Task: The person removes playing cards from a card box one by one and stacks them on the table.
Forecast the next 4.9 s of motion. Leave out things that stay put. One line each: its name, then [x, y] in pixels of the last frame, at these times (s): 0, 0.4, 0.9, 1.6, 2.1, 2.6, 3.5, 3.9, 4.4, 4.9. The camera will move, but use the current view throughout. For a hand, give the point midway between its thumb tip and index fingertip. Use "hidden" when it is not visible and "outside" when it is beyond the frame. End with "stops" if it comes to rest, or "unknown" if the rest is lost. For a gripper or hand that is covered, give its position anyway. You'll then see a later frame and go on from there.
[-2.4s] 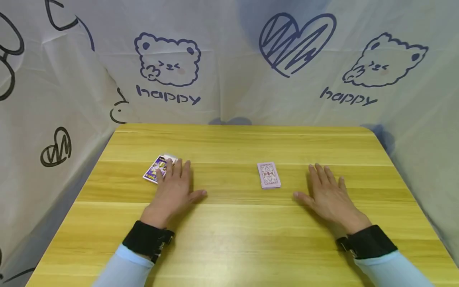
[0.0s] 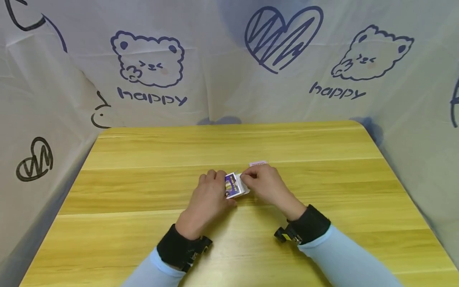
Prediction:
pink-backed playing card: hidden hidden hidden [230, 181] [227, 176] [227, 175] [261, 167] [258, 171] stops
right hand: [240, 176] [238, 182] [239, 184] [237, 181] [239, 181] [240, 177] [267, 155] [260, 158] stops

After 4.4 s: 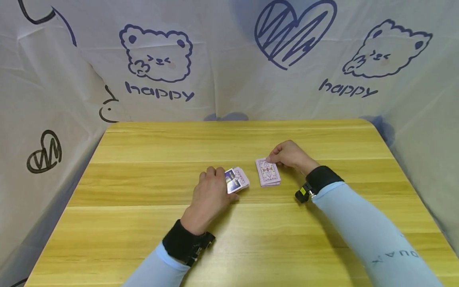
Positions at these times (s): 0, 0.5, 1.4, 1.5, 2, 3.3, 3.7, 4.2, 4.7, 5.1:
pink-backed playing card: hidden hidden hidden hidden hidden [240, 172] [242, 169] [264, 154] [269, 168] [267, 170]
right hand: [265, 159] [266, 159] [267, 158] [268, 156] [257, 162] [245, 172] [248, 167] [270, 145] [270, 157] [268, 159]

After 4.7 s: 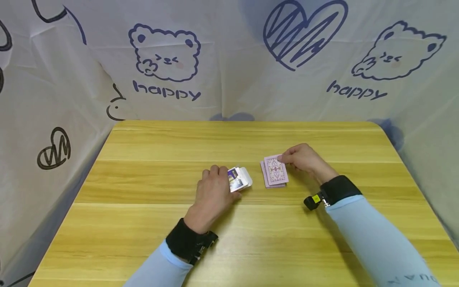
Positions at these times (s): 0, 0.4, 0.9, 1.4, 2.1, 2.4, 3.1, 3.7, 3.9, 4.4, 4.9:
pink-backed playing card: hidden hidden hidden hidden hidden hidden hidden hidden [245, 178] [248, 171] [251, 170]
right hand: [276, 159] [274, 161] [274, 162] [274, 163] [274, 162] [273, 163] [253, 169] [246, 183] [246, 181] [251, 173] [254, 171]

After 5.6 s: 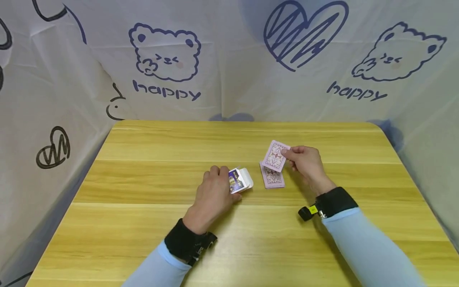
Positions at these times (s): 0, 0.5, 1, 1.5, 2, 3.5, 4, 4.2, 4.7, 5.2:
pink-backed playing card: [276, 156] [274, 169] [273, 172] [273, 173] [273, 173] [271, 164] stops
right hand: [280, 152] [275, 162] [273, 165] [273, 166] [274, 166] [245, 173] [243, 180] [244, 182] [243, 183] [248, 176]

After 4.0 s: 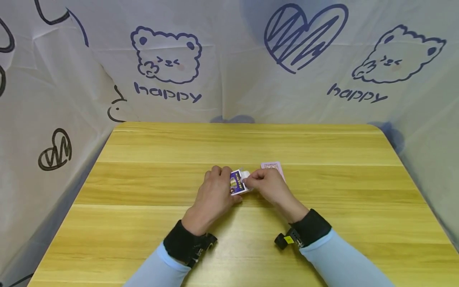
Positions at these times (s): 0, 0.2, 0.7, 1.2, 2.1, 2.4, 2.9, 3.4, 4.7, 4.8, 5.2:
pink-backed playing card: hidden hidden [242, 182] [246, 180] [258, 169] [274, 167] [275, 173] stops
right hand: [244, 181] [244, 184] [244, 184] [249, 178] [262, 163] [276, 158] [276, 165] [275, 169] [278, 165] [275, 163] [251, 168]

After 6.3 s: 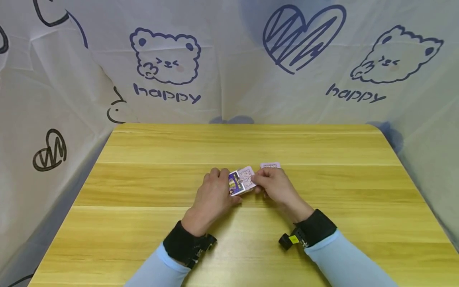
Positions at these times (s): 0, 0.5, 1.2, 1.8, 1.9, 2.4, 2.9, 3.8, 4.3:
pink-backed playing card: [247, 178] [247, 173] [253, 165] [272, 161] [274, 165] [274, 172] [273, 174] stops
right hand: [249, 178] [248, 174] [256, 168] [275, 160] [276, 162] [275, 167] [274, 169] stops

